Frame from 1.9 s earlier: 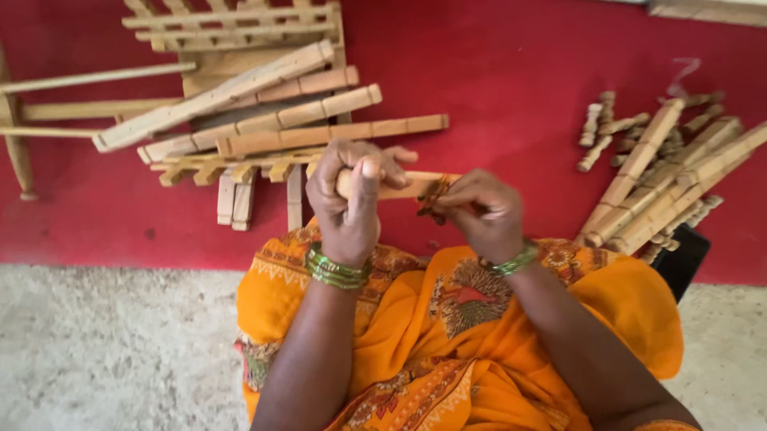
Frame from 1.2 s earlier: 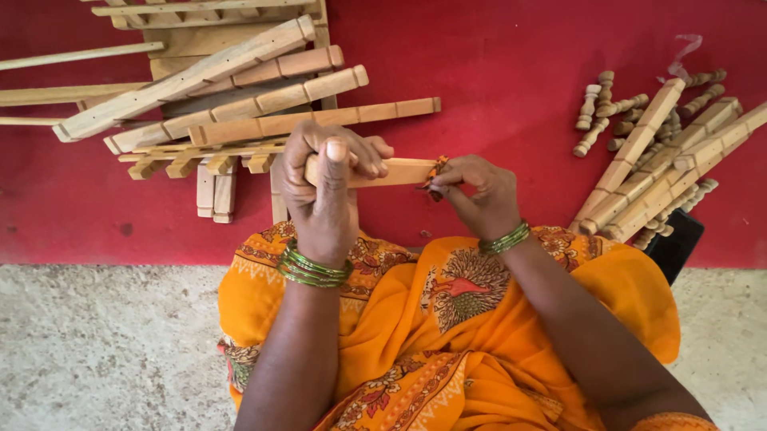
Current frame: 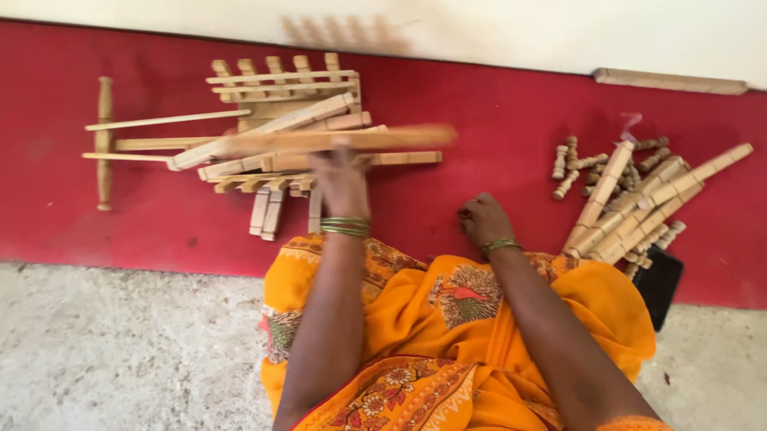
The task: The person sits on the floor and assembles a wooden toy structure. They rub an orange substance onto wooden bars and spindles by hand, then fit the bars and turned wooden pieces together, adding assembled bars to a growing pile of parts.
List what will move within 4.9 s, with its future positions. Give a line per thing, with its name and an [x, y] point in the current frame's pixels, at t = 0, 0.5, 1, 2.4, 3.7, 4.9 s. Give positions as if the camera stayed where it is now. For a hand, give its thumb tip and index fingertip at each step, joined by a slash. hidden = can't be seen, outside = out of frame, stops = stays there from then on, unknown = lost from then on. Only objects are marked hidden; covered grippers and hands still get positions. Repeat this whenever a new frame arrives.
orange-tinted wooden bar with holes: [336, 140] [291, 154] [302, 127] stops
grooved wooden bar: [600, 196] [600, 196] [601, 193] [444, 173] stops
small orange-stained rag: [465, 215] hidden hidden [513, 162] [486, 164] [477, 178]
left hand: [343, 137]/[330, 132] [291, 148]/[305, 147] [319, 132]/[332, 138] [428, 177]/[420, 157] [441, 182]/[431, 164] [438, 184]/[432, 161]
right hand: [463, 219]/[459, 209] [582, 185]/[570, 186] [584, 198]/[617, 191] [504, 171]/[511, 154] [487, 163]/[491, 158] [485, 180]/[481, 174]

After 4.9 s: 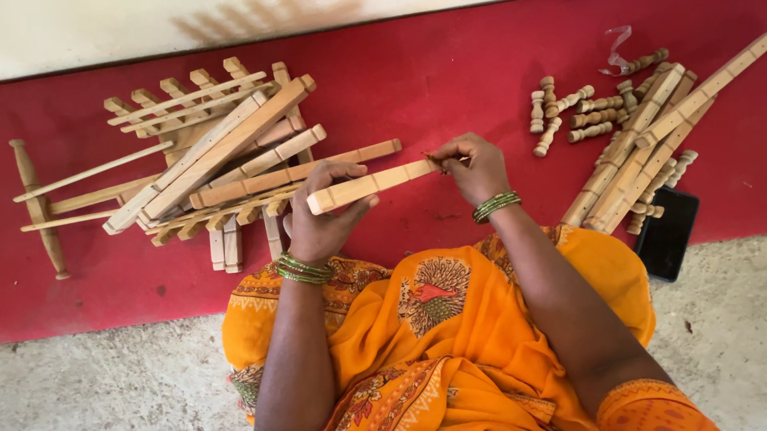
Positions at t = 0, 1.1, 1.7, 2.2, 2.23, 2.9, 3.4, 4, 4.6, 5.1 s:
small orange-stained rag: [436, 162] [440, 163] [469, 157] [329, 209] [335, 206] [466, 153] [320, 207] [463, 153] [330, 203] [456, 161]
left hand: [376, 198]/[361, 174] [375, 196]/[360, 176] [374, 196]/[357, 177] [372, 194]/[342, 183] stops
right hand: [446, 162]/[439, 156] [436, 165]/[439, 163] [467, 150]/[465, 144] [342, 211]/[335, 201] [350, 205]/[343, 196] [466, 143]/[462, 137] [328, 206]/[322, 201] [462, 146]/[460, 142] [336, 202]/[329, 193] [457, 153]/[452, 149]

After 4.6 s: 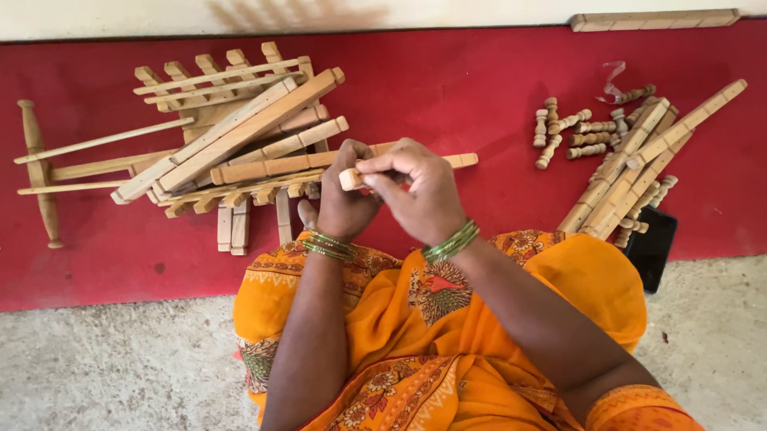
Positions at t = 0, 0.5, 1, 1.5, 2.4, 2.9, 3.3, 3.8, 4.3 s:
grooved wooden bar: [410, 169] [406, 165] [398, 164] [399, 169] [395, 166] [394, 164] [401, 163] [391, 176] [394, 179]
small orange-stained rag: [367, 180] [467, 164] [470, 157] [368, 181] [398, 171] [442, 159] [466, 154] [395, 178] [435, 177]
left hand: [396, 176]/[372, 161] [398, 177]/[373, 161] [396, 169]/[369, 157] [389, 177]/[373, 161] [395, 178]/[377, 161] [396, 174]/[376, 163] [396, 172]/[381, 156] [406, 185]/[389, 164] [405, 191]/[386, 174]
right hand: [372, 179]/[367, 170] [469, 157]/[465, 153] [472, 150]/[472, 145] [371, 171]/[365, 165] [397, 168]/[392, 164] [443, 158]/[440, 155] [470, 149]/[465, 141] [403, 179]/[396, 172] [437, 176]/[433, 170]

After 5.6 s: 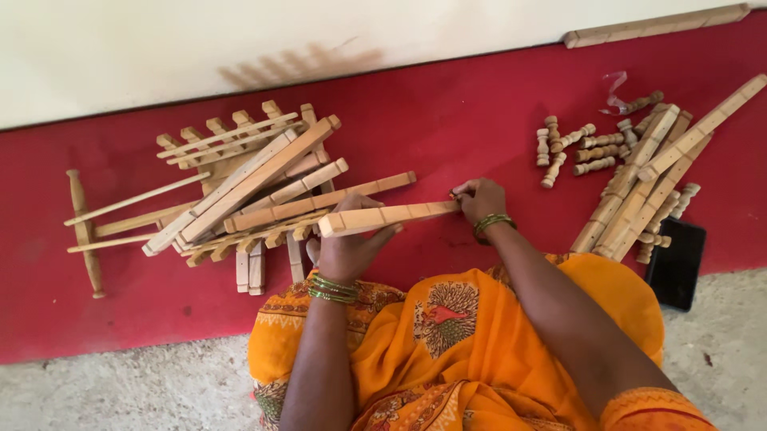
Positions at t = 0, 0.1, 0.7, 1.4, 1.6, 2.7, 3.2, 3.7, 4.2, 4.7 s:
grooved wooden bar: [392, 215] [390, 215] [383, 226] [403, 231] [418, 241] [425, 228] [427, 228] [425, 230] [425, 230] [416, 228]
small orange-stained rag: [457, 196] [454, 196] [407, 217] [470, 187] [463, 198] hidden [373, 247] [480, 204] [388, 236] [458, 210]
left hand: [400, 225]/[378, 212] [401, 225]/[381, 210] [402, 229]/[385, 223] [374, 240]/[358, 224] [389, 255]/[380, 242] [337, 251]/[349, 234] stops
right hand: [456, 190]/[452, 189] [455, 189]/[452, 189] [403, 217]/[401, 211] [478, 179]/[469, 173] [472, 190]/[466, 188] [486, 210]/[491, 208] [382, 251]/[384, 250] [481, 204]/[479, 207] [392, 230]/[392, 235] [456, 206]/[454, 208]

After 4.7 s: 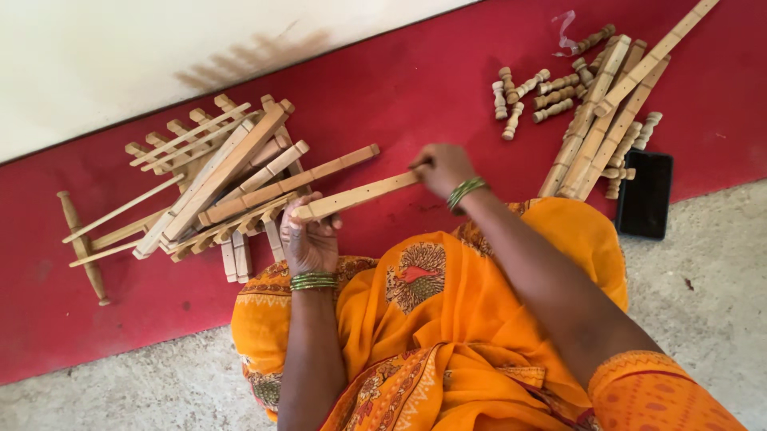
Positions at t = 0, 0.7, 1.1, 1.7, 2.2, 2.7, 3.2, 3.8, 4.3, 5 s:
small orange-stained rag: [417, 172] [443, 158] [334, 198] [448, 153] [352, 194] [402, 169] [413, 168] [404, 174] [453, 152] [414, 169]
left hand: [293, 217]/[304, 201] [297, 212]/[307, 198] [292, 209]/[303, 197] [294, 209]/[304, 199] [292, 208]/[302, 200] [288, 207]/[297, 201] [293, 207]/[304, 200] [314, 207]/[303, 203] [315, 204]/[310, 187] [290, 209]/[303, 197]
right hand: [414, 168]/[413, 171] [447, 152]/[438, 148] [343, 198]/[343, 201] [450, 153]/[447, 153] [352, 194]/[352, 198] [403, 170]/[399, 173] [408, 163]/[408, 168] [401, 169]/[399, 173] [457, 145]/[453, 142] [411, 160]/[406, 159]

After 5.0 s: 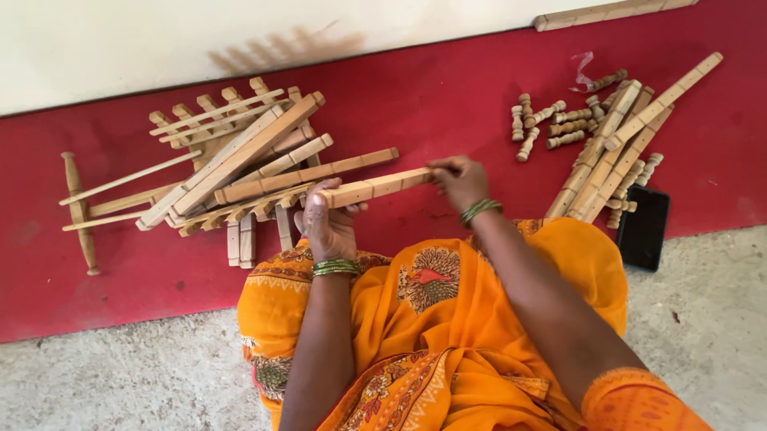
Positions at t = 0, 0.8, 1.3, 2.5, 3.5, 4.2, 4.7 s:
small orange-stained rag: [435, 175] [456, 168] [385, 187] [456, 164] [446, 164] [329, 186] [458, 160]
left hand: [319, 194]/[330, 184] [330, 203]/[334, 188] [338, 205]/[338, 185] [328, 192]/[334, 183] [319, 189]/[327, 179] stops
right hand: [434, 166]/[428, 164] [458, 163]/[452, 159] [384, 186]/[379, 185] [453, 158]/[450, 154] [448, 157]/[445, 157] [335, 195]/[331, 196] [462, 151]/[456, 151]

